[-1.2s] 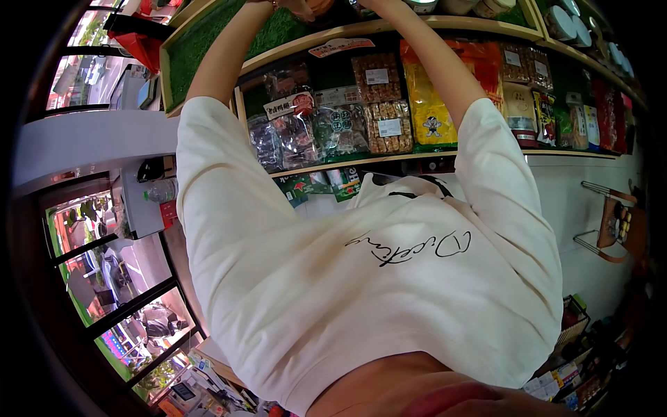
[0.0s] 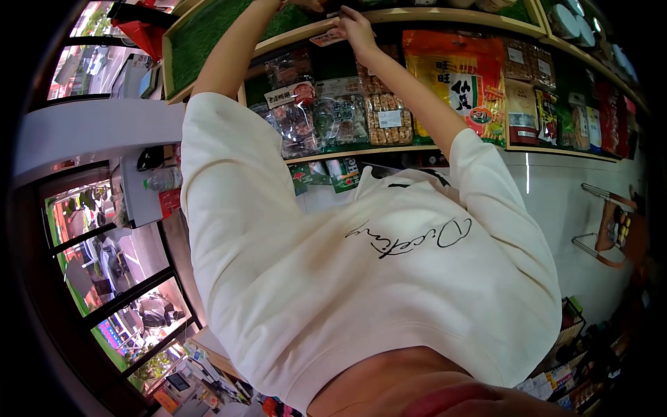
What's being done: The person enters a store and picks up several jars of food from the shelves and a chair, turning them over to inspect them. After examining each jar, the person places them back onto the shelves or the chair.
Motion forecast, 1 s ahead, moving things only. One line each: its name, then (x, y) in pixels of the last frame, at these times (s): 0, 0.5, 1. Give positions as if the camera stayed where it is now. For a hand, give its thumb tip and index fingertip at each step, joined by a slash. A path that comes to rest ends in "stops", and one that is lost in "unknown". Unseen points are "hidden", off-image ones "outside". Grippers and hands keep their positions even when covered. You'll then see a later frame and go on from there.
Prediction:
left hand: (319, 8)/outside (320, 8)/outside (361, 70)/(360, 52)
right hand: (341, 20)/(340, 8) (358, 71)/(358, 57) (324, 138)/(316, 110)

